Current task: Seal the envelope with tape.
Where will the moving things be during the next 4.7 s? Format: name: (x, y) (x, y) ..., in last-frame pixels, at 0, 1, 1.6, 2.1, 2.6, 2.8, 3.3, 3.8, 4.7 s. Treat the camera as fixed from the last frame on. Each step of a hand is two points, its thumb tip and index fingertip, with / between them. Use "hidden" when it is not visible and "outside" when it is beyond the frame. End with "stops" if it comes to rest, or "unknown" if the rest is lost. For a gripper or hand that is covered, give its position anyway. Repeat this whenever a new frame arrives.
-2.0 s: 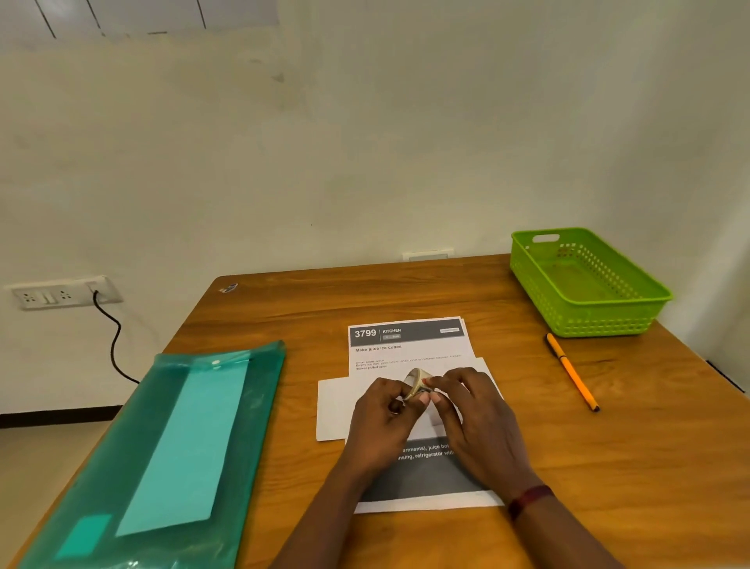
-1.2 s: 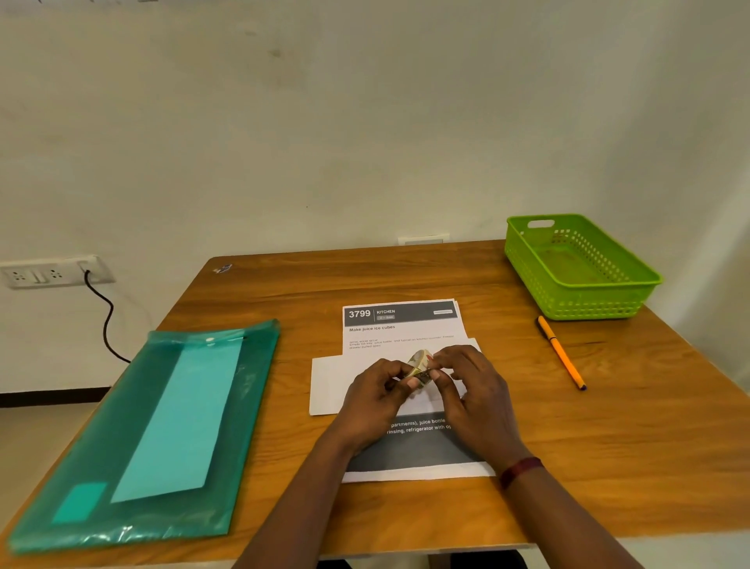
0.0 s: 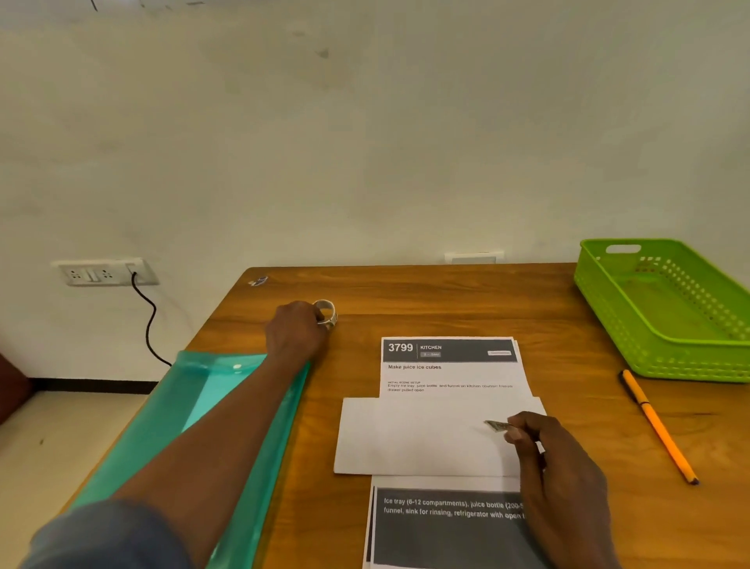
piece of tape: (497, 425) (556, 415) (540, 411) stops
left hand: (323, 321)/(317, 316) (502, 432)/(499, 407) (528, 438)/(530, 405) (524, 442)/(528, 406) (525, 443)/(527, 406) (525, 443)/(530, 406) (526, 444)/(528, 410) (525, 444)/(530, 410) (272, 378)/(275, 370)
right hand: (513, 438)/(511, 423) (582, 419)/(569, 411) (547, 390)/(535, 393) (540, 394)/(529, 392) (538, 398)/(532, 392) (541, 399)/(536, 394) (538, 407)/(538, 392) (540, 418)/(541, 396) (575, 416)/(577, 420)

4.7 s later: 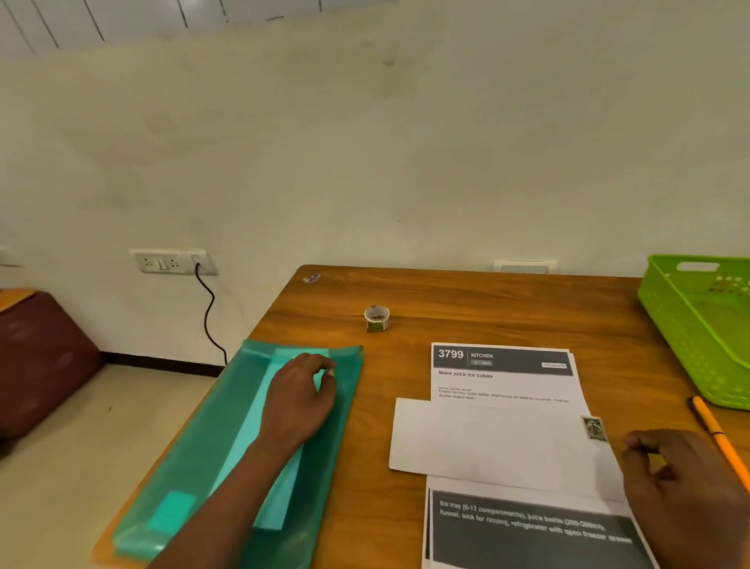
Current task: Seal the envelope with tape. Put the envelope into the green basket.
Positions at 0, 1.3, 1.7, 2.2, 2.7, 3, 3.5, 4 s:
piece of tape: (594, 428) (615, 427) (633, 373) (683, 259) (740, 239) (716, 276) (696, 297) hidden
white envelope: (504, 448) (531, 469) (570, 433) (732, 374) outside outside outside outside
left hand: (331, 371)/(333, 364) (453, 422)/(437, 417) (495, 388)/(482, 395) (644, 423)/(630, 409) outside outside outside/(741, 324) outside
right hand: (641, 438)/(642, 442) (493, 504)/(497, 498) (574, 509)/(547, 517) outside outside outside outside outside

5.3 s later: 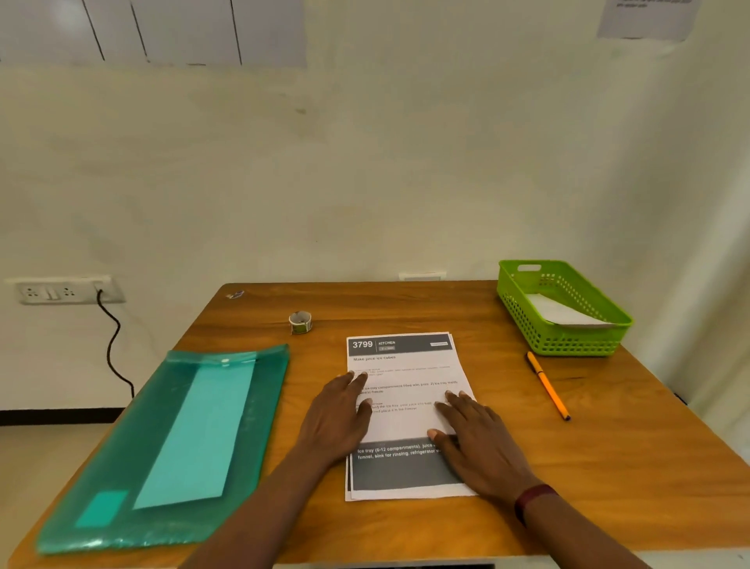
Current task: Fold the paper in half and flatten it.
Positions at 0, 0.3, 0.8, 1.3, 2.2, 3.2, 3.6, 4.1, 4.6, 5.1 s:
printed sheet numbered 3799: (408, 405) (408, 405) (408, 405) (408, 405) (412, 411) (412, 409) (412, 418) (414, 422) stops
left hand: (368, 396)/(360, 368) (365, 396)/(359, 371) (367, 400)/(359, 375) (368, 400)/(361, 375) (369, 357)/(355, 328) (360, 338)/(360, 330) (359, 360)/(362, 353) (382, 394)/(377, 360) (385, 405)/(384, 371) (381, 405)/(364, 366)
right hand: (438, 428)/(438, 396) (438, 427)/(436, 399) (437, 425)/(436, 399) (435, 429)/(436, 401) (431, 352)/(432, 328) (440, 336)/(434, 333) (443, 356)/(438, 350) (434, 395)/(433, 375) (392, 408)/(396, 370) (423, 407)/(430, 366)

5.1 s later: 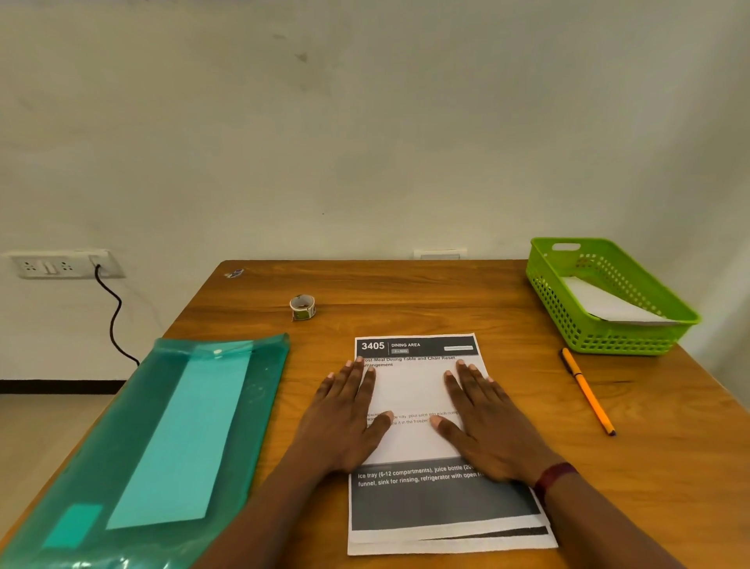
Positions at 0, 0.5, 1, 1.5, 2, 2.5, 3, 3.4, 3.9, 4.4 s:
left hand: (390, 411)/(371, 362) (388, 394)/(373, 362) (389, 397)/(376, 346) (387, 400)/(375, 360) (388, 400)/(372, 346) (389, 397)/(369, 342) (365, 380)/(368, 371) (362, 410)/(367, 393) (389, 417)/(384, 383) (393, 427)/(399, 376)
right hand: (439, 417)/(447, 365) (448, 385)/(449, 369) (448, 385)/(448, 348) (447, 386)/(445, 352) (449, 385)/(453, 354) (467, 376)/(460, 358) (471, 384)/(467, 376) (478, 406)/(468, 399) (453, 418)/(454, 401) (425, 421)/(420, 377)

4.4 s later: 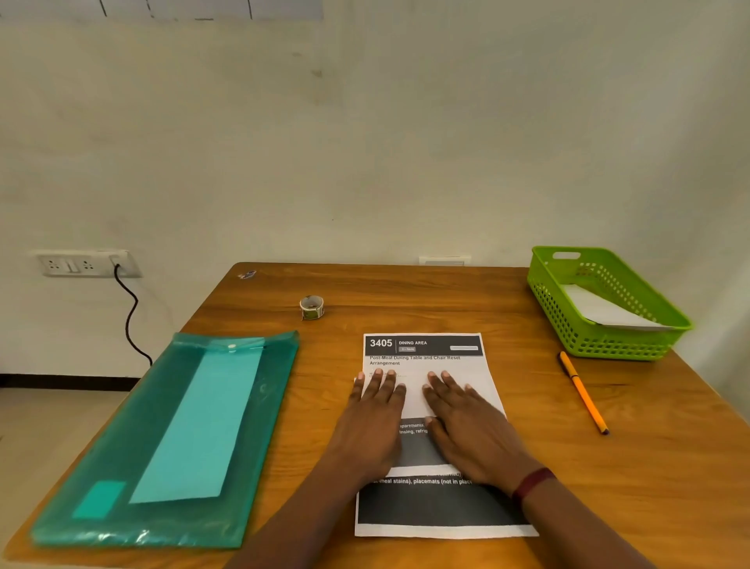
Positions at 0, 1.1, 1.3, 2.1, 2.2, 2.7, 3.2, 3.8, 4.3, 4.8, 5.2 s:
printed sheet numbered 3799: (416, 418) (421, 420) (420, 420) (425, 419) (423, 415) (423, 404) (428, 409) (420, 414) stops
left hand: (395, 421)/(402, 373) (388, 409)/(379, 372) (391, 410)/(382, 375) (387, 389)/(382, 348) (382, 384)/(379, 346) (375, 378)/(383, 364) (383, 423)/(391, 407) (412, 418)/(408, 379) (415, 423)/(391, 377) (407, 422)/(372, 374) (349, 386)/(322, 348)
right hand: (427, 414)/(423, 375) (439, 423)/(453, 371) (439, 423)/(452, 372) (457, 403)/(456, 358) (460, 397)/(457, 356) (471, 385)/(460, 368) (474, 428)/(464, 410) (431, 420)/(427, 388) (434, 442)/(441, 389) (454, 441)/(463, 386) (475, 428)/(481, 374)

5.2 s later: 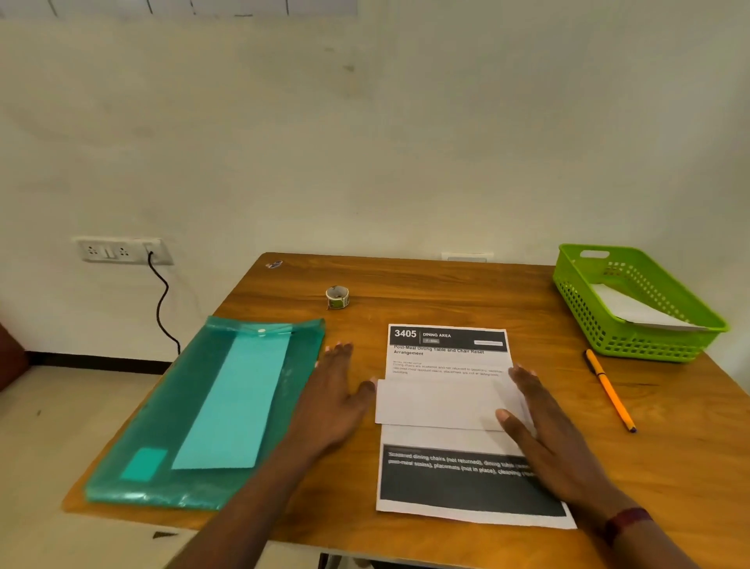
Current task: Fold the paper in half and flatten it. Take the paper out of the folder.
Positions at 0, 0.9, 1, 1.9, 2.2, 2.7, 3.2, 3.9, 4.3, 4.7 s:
printed sheet numbered 3799: (445, 405) (359, 402) stops
long white paper envelope: (238, 399) (238, 399) (238, 399) (252, 400) (254, 395) (247, 381) (248, 369) (249, 372) (255, 367) (248, 365)
left hand: (377, 371)/(351, 334) (186, 374)/(166, 370) (184, 373)/(163, 368) (183, 375)/(161, 365) (186, 376)/(162, 366) (188, 376)/(162, 367) (186, 376)/(165, 369) (172, 371)/(165, 368) stops
right hand: (502, 416)/(507, 366) (226, 382)/(230, 351) (226, 361)/(230, 337) (261, 328)/(265, 326) (266, 322)/(267, 322) (261, 304)/(255, 303) (268, 299)/(262, 293) (269, 299)/(266, 297) (280, 297)/(280, 294) (285, 298)/(278, 297)

